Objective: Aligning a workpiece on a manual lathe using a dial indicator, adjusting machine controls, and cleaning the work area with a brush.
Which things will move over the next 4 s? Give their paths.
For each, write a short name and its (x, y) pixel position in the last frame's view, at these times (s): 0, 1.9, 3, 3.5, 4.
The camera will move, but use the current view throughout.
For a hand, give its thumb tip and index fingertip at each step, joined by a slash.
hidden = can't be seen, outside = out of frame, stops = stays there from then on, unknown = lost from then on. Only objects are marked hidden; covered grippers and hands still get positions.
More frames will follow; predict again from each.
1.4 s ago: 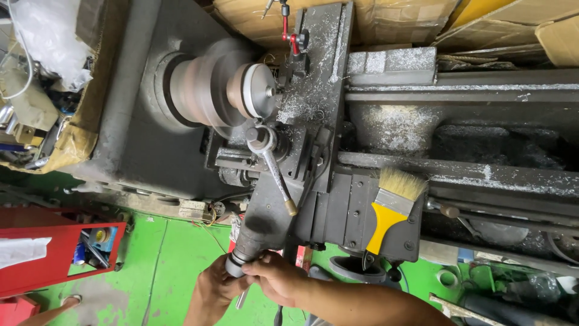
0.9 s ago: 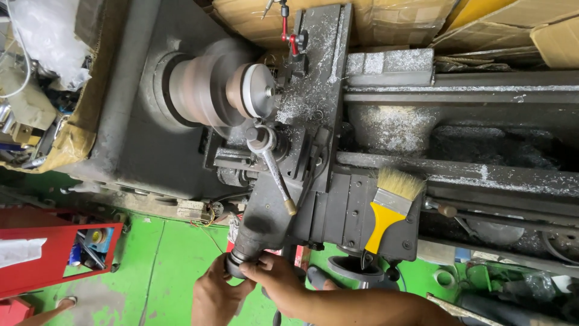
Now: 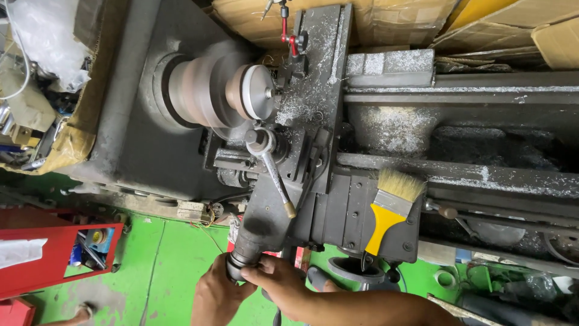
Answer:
small compound-slide handwheel with steel handle: (238, 266) (239, 278) (300, 255) stops
large silver-rimmed carriage handwheel: (357, 269) hidden (361, 272) (382, 277) (405, 272)
left hand: (254, 278)/(231, 261) (245, 283)/(235, 275) (211, 279)/(222, 277) (240, 303)/(234, 295) (237, 307)/(234, 298)

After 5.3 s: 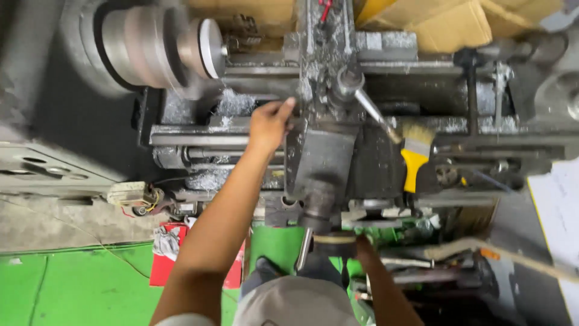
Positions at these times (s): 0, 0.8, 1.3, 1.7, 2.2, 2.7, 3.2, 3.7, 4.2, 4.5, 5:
yellow-handled paintbrush: (414, 158) (414, 158) (414, 158) (414, 158) (414, 158) (414, 158) (419, 151) (436, 74) (384, 46) (366, 17) (316, 48)
small compound-slide handwheel with steel handle: (315, 223) (315, 223) (315, 223) (314, 220) (297, 228) (298, 219) (300, 219) (308, 218) stops
left hand: (295, 98)/(292, 105) (278, 78)/(271, 64) (274, 182)/(275, 196) (307, 232)/(319, 241) (301, 240)/(294, 243) (300, 240)/(292, 237) (314, 236)/(301, 235) (317, 240)/(309, 238) (311, 241)/(303, 240) stops
right hand: (356, 263)/(359, 251) (409, 175)/(427, 174) (387, 211)/(389, 221) (426, 185)/(432, 197) (452, 186)/(448, 194) (441, 208)/(437, 213) (412, 180)/(429, 159) (489, 82)/(479, 56) (430, 41)/(397, 37) (397, 21)/(388, 18) (344, 43)/(339, 34)

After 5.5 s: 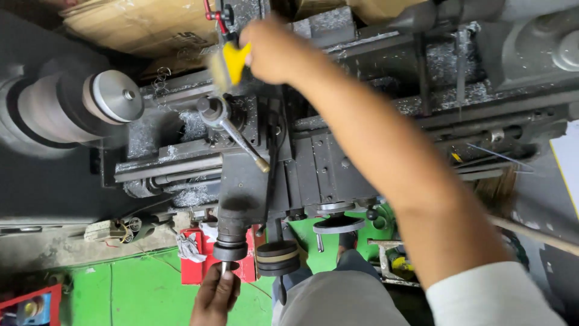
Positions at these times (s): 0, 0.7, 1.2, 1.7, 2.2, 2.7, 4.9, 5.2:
yellow-handled paintbrush: (235, 62) (355, 96) (303, 77) (358, 147) (349, 158) stops
small compound-slide handwheel with steel handle: (230, 252) (231, 248) (230, 246) (230, 241) (232, 242) (231, 240) hidden (221, 285)
left hand: (228, 272)/(236, 265) (237, 259)/(228, 260) (238, 261)/(236, 266) (226, 262)/(222, 260) (230, 271)/(227, 256) (244, 261)/(235, 250) unknown
right hand: (265, 61)/(256, 54) (368, 105)/(370, 108) (318, 89)/(307, 79) (374, 179)/(378, 161) (356, 217)/(372, 188) (387, 231)/(391, 215) outside outside

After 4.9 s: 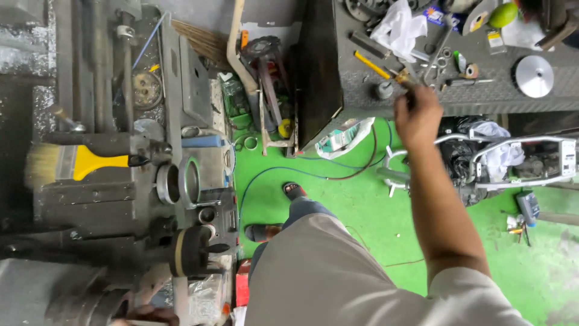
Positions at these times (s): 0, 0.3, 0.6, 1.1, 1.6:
small compound-slide handwheel with steel handle: hidden (134, 324) (124, 322) (108, 312) (108, 312)
small dark hand tool: (407, 89) (403, 70) (330, 95) outside outside
right hand: (402, 95)/(403, 91) (395, 86)/(398, 79) (346, 62)/(354, 52) outside outside

